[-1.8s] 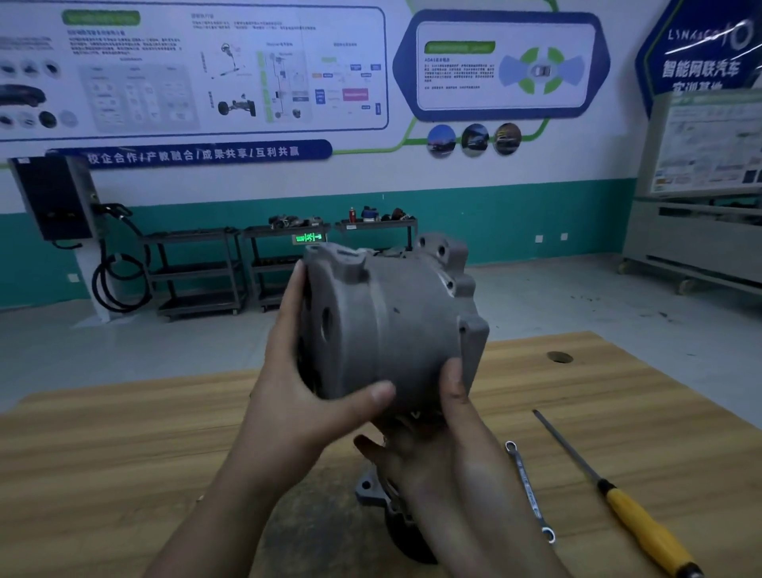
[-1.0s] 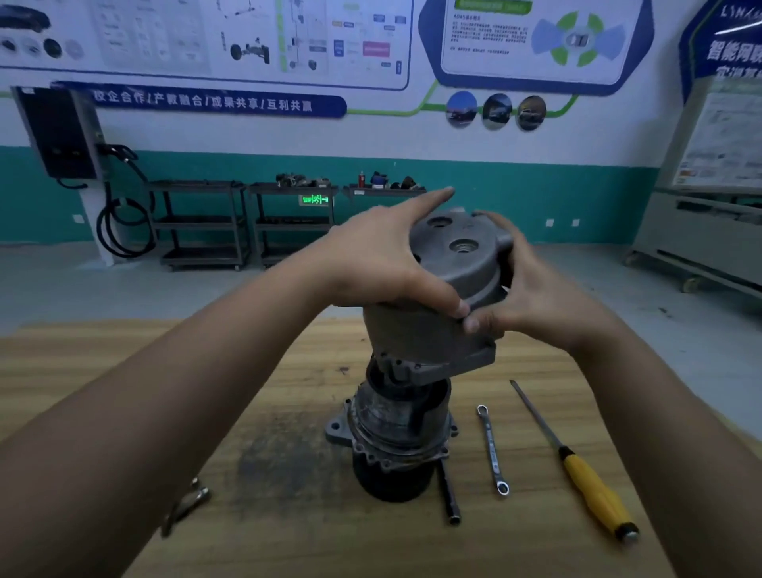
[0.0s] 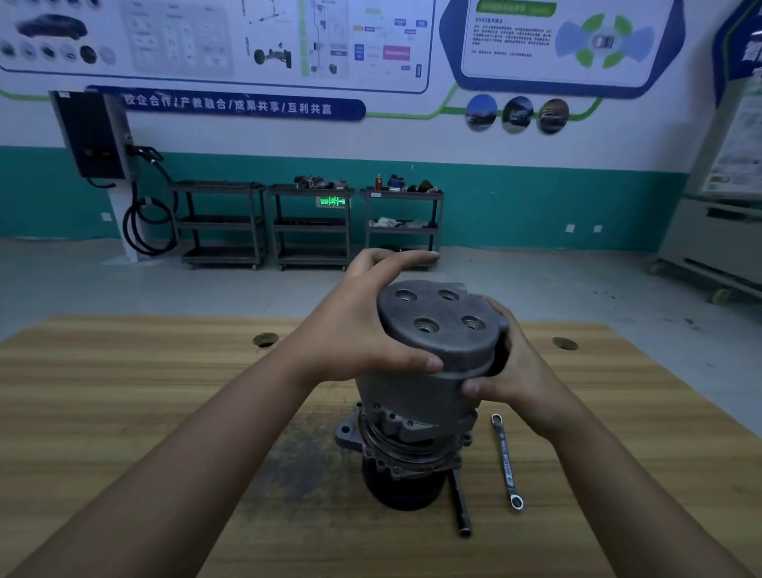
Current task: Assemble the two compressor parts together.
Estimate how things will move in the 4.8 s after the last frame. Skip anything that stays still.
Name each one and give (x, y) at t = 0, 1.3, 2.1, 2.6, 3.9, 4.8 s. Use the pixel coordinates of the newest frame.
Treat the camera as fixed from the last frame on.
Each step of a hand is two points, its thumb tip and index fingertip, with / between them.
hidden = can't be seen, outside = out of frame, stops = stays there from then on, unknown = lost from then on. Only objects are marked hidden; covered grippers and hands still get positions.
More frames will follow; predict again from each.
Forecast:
gray compressor housing cover: (429, 355) (423, 387) (422, 388) (419, 387) (359, 408) (348, 411)
compressor base with black pulley: (405, 462) (405, 462) (405, 462) (405, 462) (303, 543) (314, 544)
left hand: (444, 367)/(444, 255) (428, 410)/(429, 306) (414, 408)/(422, 295) (390, 416)/(343, 320) (236, 438)/(265, 438) (222, 360)/(214, 374)
right hand: (461, 407)/(460, 301) (448, 446)/(456, 332) (439, 446)/(463, 335) (520, 362)/(489, 347) (404, 421)/(385, 413) (403, 418)/(379, 413)

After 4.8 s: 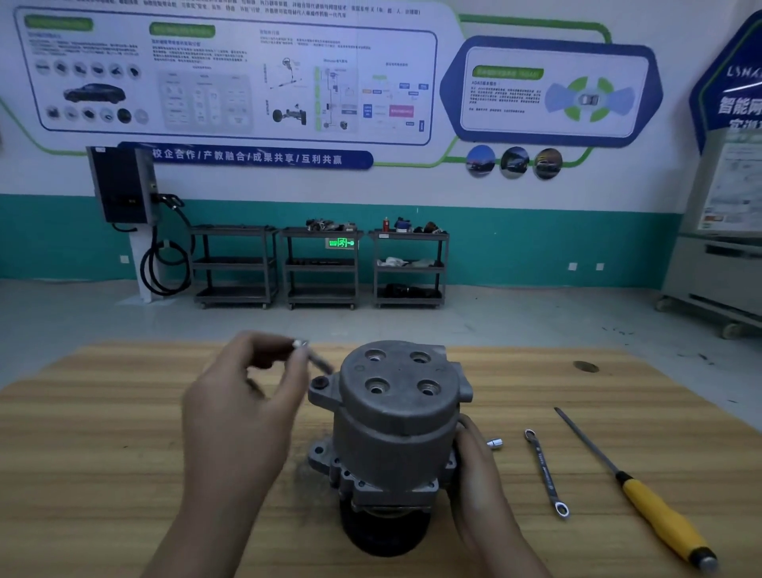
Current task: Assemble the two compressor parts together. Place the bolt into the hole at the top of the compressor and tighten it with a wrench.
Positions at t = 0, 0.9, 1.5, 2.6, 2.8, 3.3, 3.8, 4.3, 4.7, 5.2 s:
gray compressor housing cover: (393, 417) (409, 431) (417, 425) (401, 417) (401, 416) (401, 415) (397, 419) (393, 419) (395, 419) (399, 417)
silver flange bolt: (314, 358) (386, 373) (428, 382) (428, 382) (428, 382) (428, 382) (426, 378) (429, 378) stops
silver double ring wrench: (545, 473) (545, 473) (565, 508) (555, 331) (499, 335) (485, 349) (516, 402) (353, 392) (398, 334) (436, 333)
left hand: (312, 344)/(311, 351) (426, 389)/(425, 379) (427, 391)/(440, 369) (416, 439)/(385, 374) (415, 440)/(386, 373) (414, 440)/(383, 373) (417, 441)/(387, 376) (422, 438)/(389, 373) (420, 437)/(390, 377) (388, 392)/(385, 375)
right hand: (445, 424)/(423, 418) (446, 425)/(425, 420) (489, 418)/(481, 421) (585, 301)/(574, 311) (525, 299)/(516, 300) (504, 321)/(505, 316) (511, 396)/(505, 371) (398, 371)/(391, 360) (406, 337)/(406, 335) (419, 347)/(413, 357)

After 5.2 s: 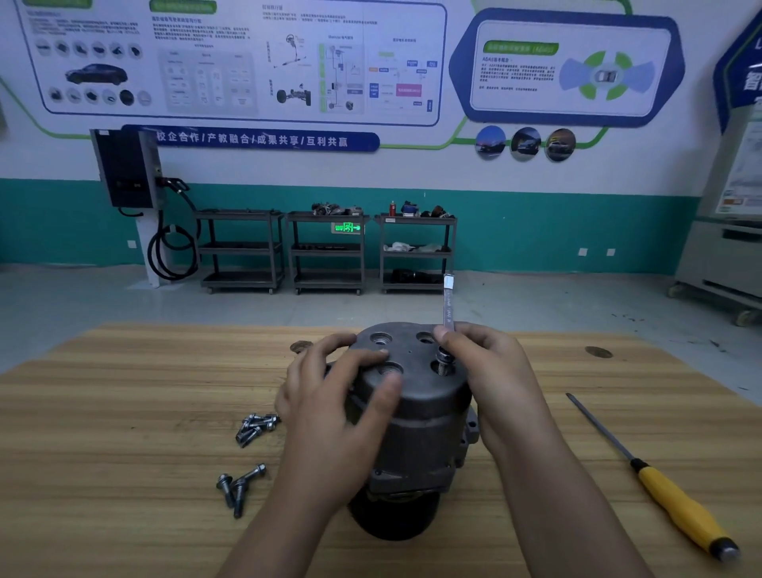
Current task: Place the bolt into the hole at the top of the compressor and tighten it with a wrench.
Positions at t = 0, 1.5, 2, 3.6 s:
gray compressor housing cover: (408, 402) (424, 407) (405, 402) (405, 399)
silver flange bolt: (444, 361) (442, 365) (427, 362) (430, 348)
silver double ring wrench: (448, 315) (387, 378) (380, 324) (366, 363)
left hand: (398, 375)/(394, 357) (373, 348)/(389, 348) (374, 277)/(336, 288) (277, 336)/(332, 340)
right hand: (429, 329)/(423, 339) (413, 394)/(442, 329) (425, 400)/(443, 338) (405, 428)/(433, 374)

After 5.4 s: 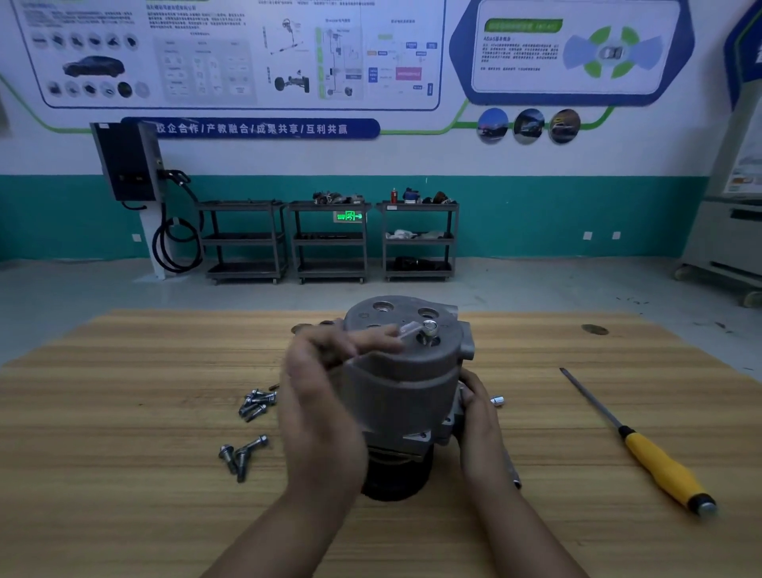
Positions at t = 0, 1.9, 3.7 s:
silver double ring wrench: (387, 338) (356, 328) hidden
left hand: (302, 333)/(361, 352) (301, 296)/(303, 295) unknown
right hand: (475, 371)/(450, 345) (461, 392)/(433, 369) unknown

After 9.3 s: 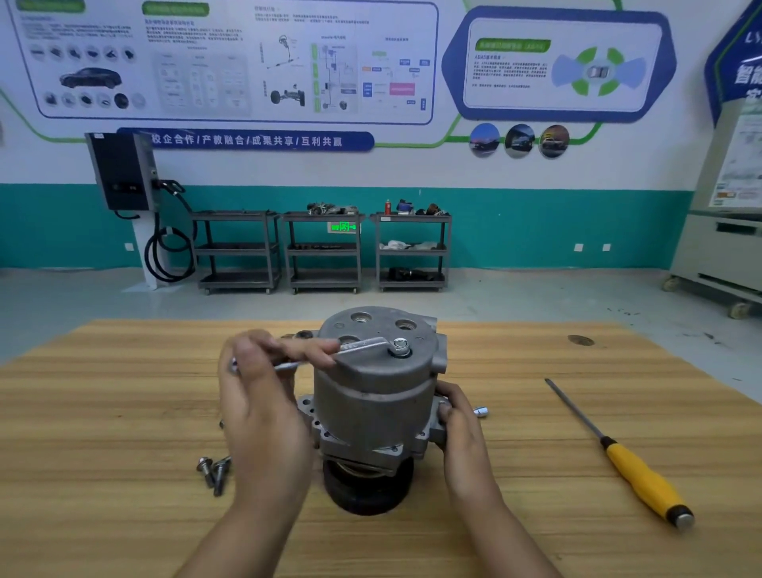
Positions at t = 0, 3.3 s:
silver double ring wrench: (333, 350) (381, 368)
left hand: (232, 330)/(277, 340) (347, 400)/(374, 448)
right hand: (444, 404)/(416, 381) (361, 384)/(334, 357)

